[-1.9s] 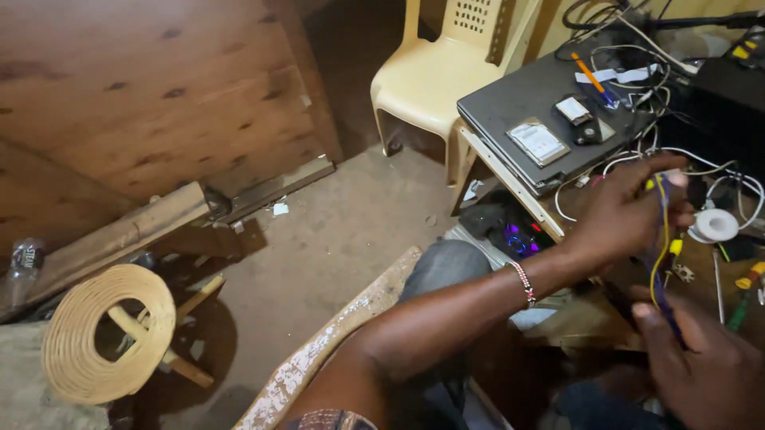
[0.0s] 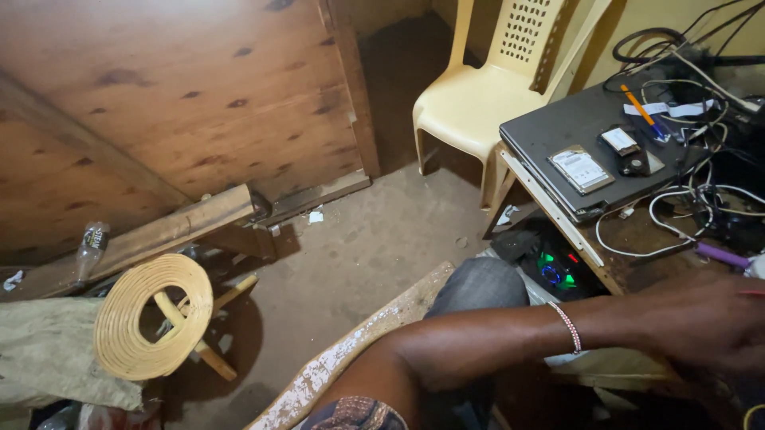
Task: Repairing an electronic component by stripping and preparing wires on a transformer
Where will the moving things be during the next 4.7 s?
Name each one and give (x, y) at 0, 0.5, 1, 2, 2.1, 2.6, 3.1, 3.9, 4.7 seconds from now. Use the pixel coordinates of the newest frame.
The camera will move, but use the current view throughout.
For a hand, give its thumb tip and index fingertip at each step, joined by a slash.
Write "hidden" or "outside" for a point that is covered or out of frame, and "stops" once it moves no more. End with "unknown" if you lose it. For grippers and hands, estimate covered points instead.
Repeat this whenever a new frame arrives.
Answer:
small transformer with yellow and blue wires: hidden hidden outside outside outside outside outside (712, 245) (753, 307)
left hand: outside/(746, 333) outside outside outside outside outside outside (709, 199)/(714, 183) (745, 308)/(755, 288)

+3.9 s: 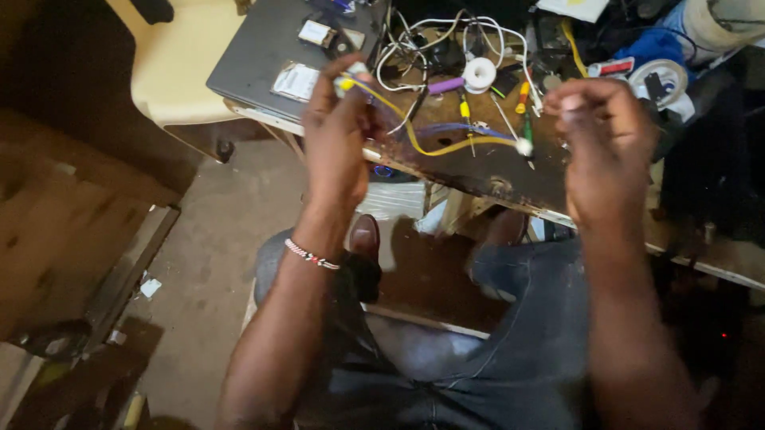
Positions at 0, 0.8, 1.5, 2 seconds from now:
small transformer with yellow and blue wires: (400, 119) (463, 144) (393, 112) (272, 152)
left hand: (369, 81)/(363, 62) (458, 150)/(456, 127) (400, 98)/(410, 76) (241, 137)/(243, 114)
right hand: (568, 97)/(562, 95) (477, 155)/(477, 137) (413, 235)/(413, 216) (472, 139)/(458, 129)

